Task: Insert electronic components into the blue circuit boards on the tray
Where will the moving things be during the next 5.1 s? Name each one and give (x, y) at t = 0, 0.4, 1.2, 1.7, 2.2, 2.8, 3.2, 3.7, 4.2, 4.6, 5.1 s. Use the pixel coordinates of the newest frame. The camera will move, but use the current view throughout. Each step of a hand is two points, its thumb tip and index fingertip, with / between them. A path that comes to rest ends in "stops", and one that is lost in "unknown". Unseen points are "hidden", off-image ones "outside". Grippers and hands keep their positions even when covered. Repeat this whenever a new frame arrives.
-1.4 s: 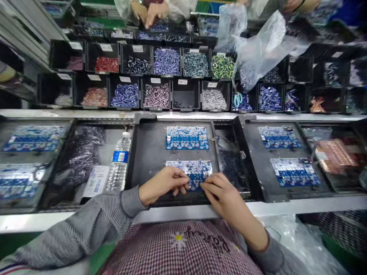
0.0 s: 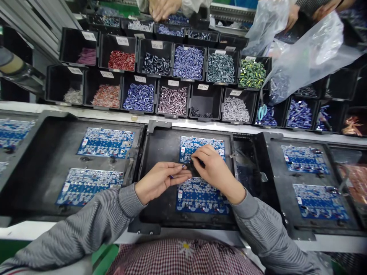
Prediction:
bunch of small purple capacitors: hidden hidden hidden hidden hidden (174, 89) (196, 122) (209, 146) (203, 142) (203, 142) (205, 145)
left hand: (183, 169)/(188, 170) (184, 169)/(187, 168) (193, 181)/(197, 169) (193, 177)/(198, 164) (174, 107)/(179, 101) (176, 84)/(178, 83) (197, 114)/(205, 118) (216, 151)/(223, 146) (212, 150)/(210, 146) (210, 146)/(214, 144) (210, 148)/(216, 147)
right hand: (195, 159)/(190, 160) (195, 160)/(188, 161) (207, 159)/(203, 161) (207, 163)/(200, 163) (223, 159)/(219, 158) (222, 159)/(217, 162) (220, 159)/(215, 162) (221, 152)/(217, 151) (222, 141)/(216, 141) (222, 141)/(212, 141) (226, 142)/(223, 145)

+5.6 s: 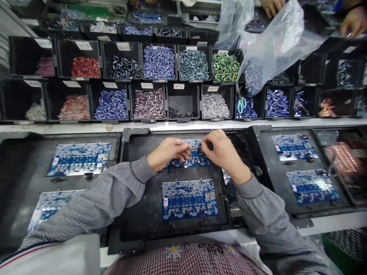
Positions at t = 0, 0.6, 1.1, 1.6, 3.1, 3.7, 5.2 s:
bunch of small purple capacitors: (186, 147) (191, 155) (190, 186) (189, 188) (198, 190) hidden hidden
left hand: (190, 146)/(193, 151) (195, 153)/(197, 158) (195, 189)/(194, 188) (193, 194)/(195, 190) (202, 193)/(202, 197) unknown
right hand: (204, 142)/(203, 147) (199, 158)/(194, 156) (210, 188)/(203, 188) (209, 189)/(204, 188) (211, 189)/(205, 187) (217, 179)/(209, 176) (213, 191)/(205, 187)

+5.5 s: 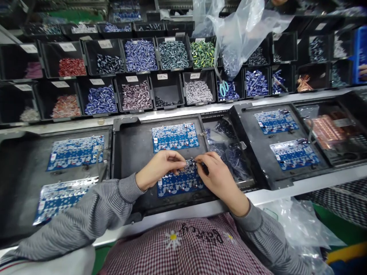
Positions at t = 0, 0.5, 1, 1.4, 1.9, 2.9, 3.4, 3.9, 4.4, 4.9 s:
bunch of tiny black components: (185, 162) (189, 164) (192, 162) (193, 161) (195, 161) (191, 159) hidden hidden hidden hidden
left hand: (188, 165)/(187, 165) (190, 169)/(190, 167) (192, 167)/(193, 165) (191, 164)/(191, 166) (195, 167)/(196, 168) (188, 160)/(190, 160) (174, 108)/(178, 109) (138, 48)/(137, 45) (171, 96)/(174, 97) (181, 126)/(184, 126)
right hand: (200, 164)/(194, 163) (199, 165)/(193, 163) (204, 162)/(198, 163) (202, 163)/(197, 167) (202, 164)/(197, 166) (199, 165)/(195, 168) (197, 136)/(192, 135) (193, 121)/(189, 123) (192, 121)/(187, 127) (191, 122)/(185, 127)

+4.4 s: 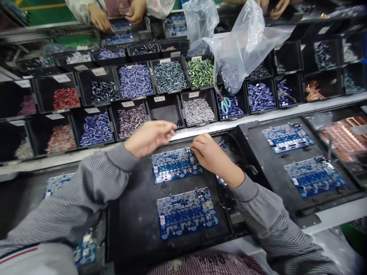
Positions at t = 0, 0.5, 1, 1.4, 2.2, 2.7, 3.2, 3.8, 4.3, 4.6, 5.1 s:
left hand: (170, 124)/(174, 126) (184, 154)/(186, 154) (183, 154)/(186, 154) (183, 154)/(186, 154) (185, 154)/(187, 153) (185, 154)/(188, 152) (183, 154)/(187, 152) (183, 149)/(184, 154) (185, 155)/(187, 153) (180, 143)/(184, 143) (113, 93)/(113, 92)
right hand: (195, 148)/(190, 154) (193, 148)/(188, 153) (192, 149)/(188, 153) (193, 149)/(189, 151) (192, 147)/(190, 152) (193, 147)/(190, 153) (192, 149)/(188, 151) (192, 148)/(188, 152) (192, 149)/(186, 151) (190, 152)/(182, 149) (206, 167)/(196, 164)

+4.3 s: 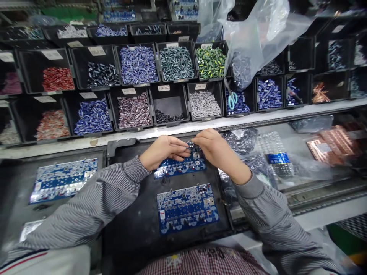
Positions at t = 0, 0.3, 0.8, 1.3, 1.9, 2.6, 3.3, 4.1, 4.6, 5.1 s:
bunch of small dark capacitors: hidden hidden hidden (91, 56) (181, 204) (152, 204) (151, 193) hidden hidden hidden
left hand: (188, 150)/(190, 148) (186, 136)/(189, 137) (111, 77)/(112, 76) (104, 67)/(111, 64) (183, 207)/(186, 204) (157, 209)/(155, 213) (145, 195)/(153, 180) (69, 127)/(64, 122) (58, 118)/(53, 119) (45, 124)/(47, 122)
right hand: (197, 144)/(190, 146) (196, 146)/(188, 143) (211, 163)/(202, 160) (213, 163)/(203, 160) (192, 210)/(183, 207) (165, 235)/(156, 241) (156, 202)/(148, 202) (158, 173)/(150, 175) stops

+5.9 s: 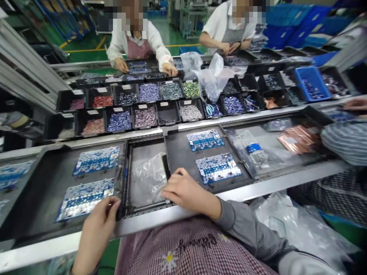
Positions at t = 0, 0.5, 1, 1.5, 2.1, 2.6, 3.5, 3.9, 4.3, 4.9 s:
black tray with two blue circuit boards: (75, 183) (147, 165) (163, 167) stops
bunch of blue capacitors: hidden hidden hidden hidden hidden hidden hidden (119, 113) (115, 111) (161, 170)
left hand: (119, 204)/(117, 204) (187, 194)/(182, 197) (175, 160)/(177, 161) unknown
right hand: (161, 195)/(165, 197) (192, 169)/(192, 168) (177, 162)/(174, 161) (171, 161)/(169, 163) (163, 166)/(160, 169) (161, 168)/(160, 172) (158, 136)/(158, 140) (157, 137)/(157, 142) (180, 151)/(177, 154) (173, 165)/(171, 167)

